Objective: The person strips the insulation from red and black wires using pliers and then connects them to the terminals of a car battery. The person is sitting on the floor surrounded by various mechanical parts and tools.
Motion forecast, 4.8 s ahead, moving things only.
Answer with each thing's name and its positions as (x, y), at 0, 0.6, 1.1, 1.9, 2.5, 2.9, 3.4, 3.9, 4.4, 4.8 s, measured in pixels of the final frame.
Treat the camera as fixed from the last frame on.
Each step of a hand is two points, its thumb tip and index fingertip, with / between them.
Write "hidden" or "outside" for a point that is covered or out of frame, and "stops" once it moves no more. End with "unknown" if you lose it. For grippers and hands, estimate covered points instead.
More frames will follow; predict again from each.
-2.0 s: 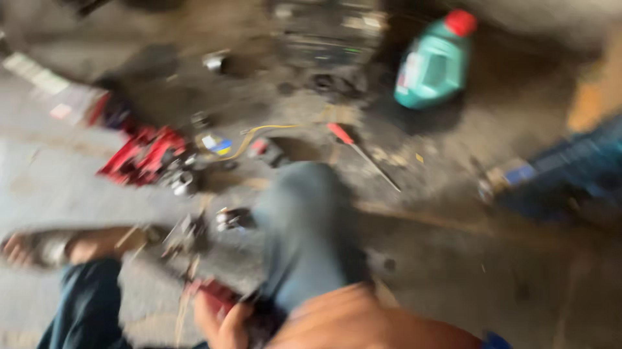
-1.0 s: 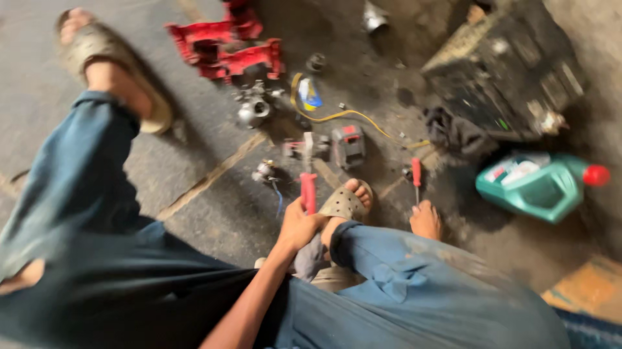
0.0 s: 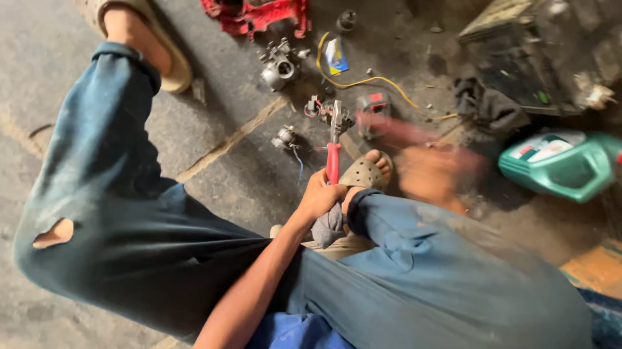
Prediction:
red-handled pliers: (334, 147) (336, 154) (350, 164) (396, 187) (375, 181) (248, 156) (246, 153) (245, 160) stops
red-handled screwdriver: (413, 139) (368, 150) (443, 171) (436, 170) (430, 168) stops
grey cloth rag: (328, 226) (326, 232) (327, 239) (353, 265) (344, 263) (275, 235) (204, 202) hidden hidden hidden
small black module with white connector: hidden hidden hidden (433, 182) (478, 123) (548, 151) (429, 202) (448, 229) (441, 237) (434, 228)
thin red and black wires: hidden hidden hidden (418, 125) (435, 85) (538, 110) (390, 156) (403, 185) (404, 201) (395, 200)
left hand: (344, 190)/(341, 182) (344, 193)/(343, 184) (348, 206)/(346, 190) (382, 234)/(393, 183) (362, 230)/(365, 199) (269, 191)/(259, 179) (254, 181)/(240, 172) (290, 287)/(287, 256) (356, 248)/(352, 212) (389, 260)/(381, 226)
right hand: (421, 157)/(422, 157) (404, 165)/(405, 164) (429, 189)/(430, 189) (438, 178)/(430, 167) (475, 135)/(487, 98) (566, 140)/(543, 104) (442, 172)/(416, 140) (470, 192)/(457, 177) (459, 206)/(456, 190) (469, 210)/(467, 196)

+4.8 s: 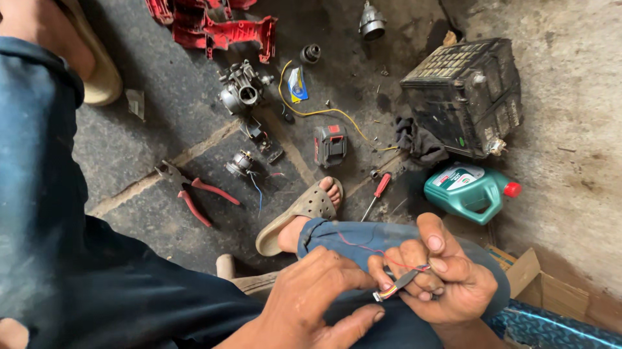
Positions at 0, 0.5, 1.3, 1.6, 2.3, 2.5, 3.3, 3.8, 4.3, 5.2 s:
small black module with white connector: (413, 281) (396, 285) (400, 299) (407, 294) (369, 289) (367, 297) (379, 312) (373, 304) (407, 298) (397, 282)
thin red and black wires: (374, 251) (366, 252) (362, 254) (365, 246) (382, 257) (377, 273) (376, 274) (360, 277) (380, 284) (371, 255)
left hand: (374, 315)/(368, 284) (369, 308)/(365, 292) (369, 318)/(366, 310) (366, 290)/(363, 289) (355, 290)/(360, 287) (368, 309)/(361, 297) (373, 318)/(363, 308) (371, 314)/(365, 307) (364, 292)/(360, 288) (351, 300)/(346, 296)
right hand: (443, 265)/(440, 250) (415, 289)/(402, 265) (387, 306)/(389, 295) (377, 297)/(381, 287) (367, 288)/(372, 285) (370, 297)/(374, 292) (381, 317)/(389, 308) (370, 312)/(383, 304) (413, 284)/(383, 269) (406, 291)/(395, 240)

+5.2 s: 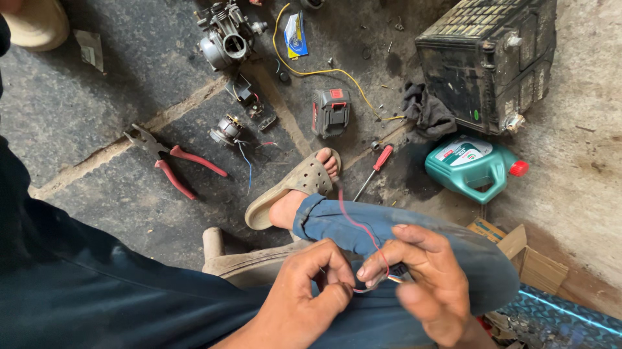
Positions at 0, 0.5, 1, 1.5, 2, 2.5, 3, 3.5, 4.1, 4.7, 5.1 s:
red-handled pliers: (170, 159) (170, 159) (170, 159) (170, 159) (170, 159) (159, 155) (173, 156) (334, 230) (408, 273) (434, 180) (451, 208)
small black module with white connector: (403, 277) (402, 293) (402, 299) (379, 245) (364, 209) (354, 184) stops
thin red and black wires: (373, 242) (354, 268) (338, 254) (317, 271) (325, 224) (355, 290) outside (368, 340) (372, 279) (311, 203) (337, 218)
left hand: (348, 290)/(343, 285) (365, 293)/(361, 244) (328, 258)/(298, 282) (287, 237)/(303, 275) (330, 223)/(332, 224) (342, 297)/(358, 277) outside/(362, 348) (350, 337)/(353, 336) (376, 287)/(393, 259) (297, 209)/(304, 201) (335, 218)/(335, 212)
right hand: (413, 287)/(402, 227) (374, 282)/(397, 241) (369, 278)/(386, 246) (362, 202)/(366, 184) (337, 190)/(341, 173) (175, 189)/(174, 161) (194, 168)/(193, 150) (341, 243)/(331, 208) (367, 295)/(366, 229) (412, 189)/(435, 188) (415, 210)/(423, 190)

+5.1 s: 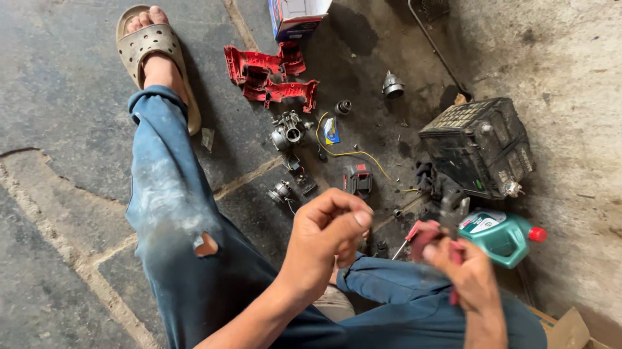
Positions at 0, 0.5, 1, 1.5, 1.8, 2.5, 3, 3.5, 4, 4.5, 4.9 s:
red-handled pliers: (445, 233) (405, 262) (404, 264) (406, 269) (409, 273) (411, 262) (409, 267) (420, 293) (418, 284) (424, 278) (416, 284)
thin red and black wires: (363, 219) (378, 242) (390, 249) (391, 253) (394, 258) (399, 254) (385, 264) (371, 298) (370, 284) (405, 268) (410, 271)
left hand: (362, 217)/(363, 217) (391, 241)/(387, 239) (392, 250)/(385, 252) (394, 254)/(388, 255) (396, 257)/(390, 259) (398, 261)/(392, 244) (402, 270)/(385, 263) (413, 305)/(365, 297) (407, 296)/(367, 288) (399, 265)/(415, 290) (401, 276)/(405, 293)
right hand: (427, 250)/(432, 236) (390, 311)/(385, 285) (389, 314)/(381, 267) (389, 310)/(391, 290) (390, 311)/(406, 313) (405, 302)/(399, 289) (393, 302)/(400, 301) (403, 318)/(409, 306) (401, 319)/(403, 287) (407, 322)/(405, 282) (398, 317)/(407, 285)

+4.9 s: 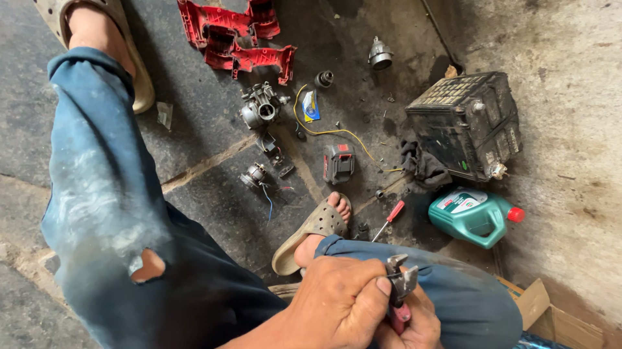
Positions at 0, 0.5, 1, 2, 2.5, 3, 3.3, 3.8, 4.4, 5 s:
red-handled pliers: (398, 293) (416, 292) (425, 296) (426, 292) (405, 313) (397, 305) (397, 302) (396, 291) (402, 290) (405, 296)
thin red and black wires: (393, 276) (404, 284) (401, 284) (396, 282) (356, 319) (375, 298) (373, 298) (381, 287) (385, 290) (388, 294)
left hand: (382, 283)/(386, 299) (400, 304)/(377, 311) (395, 302)/(386, 315) (398, 295)/(384, 285) (392, 326)/(358, 306) (394, 313)/(336, 315) (393, 310)/(334, 321) (376, 290)/(345, 303) (381, 277)/(362, 306) (397, 307)/(349, 315)
right hand: (378, 308)/(388, 276) (380, 311)/(385, 285) (392, 315)/(396, 296) (394, 319)/(396, 308) (396, 329)/(397, 320) (383, 337)/(380, 312) (385, 334)/(382, 307) (376, 327)/(381, 293) (385, 324)/(385, 297) (393, 329)/(392, 316)

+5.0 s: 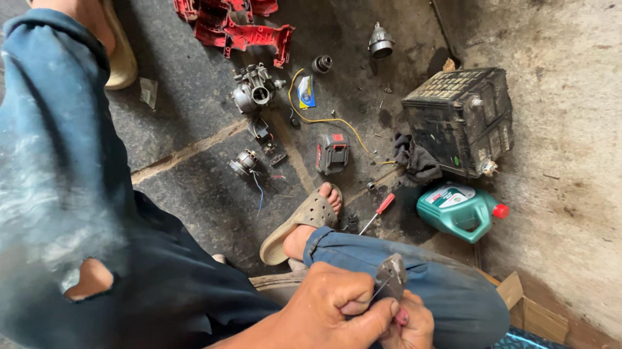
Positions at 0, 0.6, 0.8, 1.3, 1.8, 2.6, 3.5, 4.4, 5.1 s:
red-handled pliers: (392, 289) (383, 292) (384, 279) (391, 279) (372, 272) (366, 268) (362, 277) stops
thin red and black wires: (379, 290) (374, 292) (373, 288) (370, 279) (366, 270) hidden (362, 272) stops
left hand: (388, 303)/(338, 311) (384, 303)/(328, 320) (382, 296)/(329, 319) (367, 282)/(332, 300) (363, 274)/(332, 296) (369, 306)/(352, 308) (353, 279)/(335, 297) (354, 284)/(328, 302) (347, 283)/(325, 300)
right hand: (379, 322)/(378, 308) (371, 325)/(367, 300) (368, 323)/(363, 294) (372, 314)/(373, 276) (348, 305)/(355, 264) (344, 313)/(356, 262) (343, 309)/(351, 266) (335, 320)/(352, 288) (342, 331)/(347, 276)

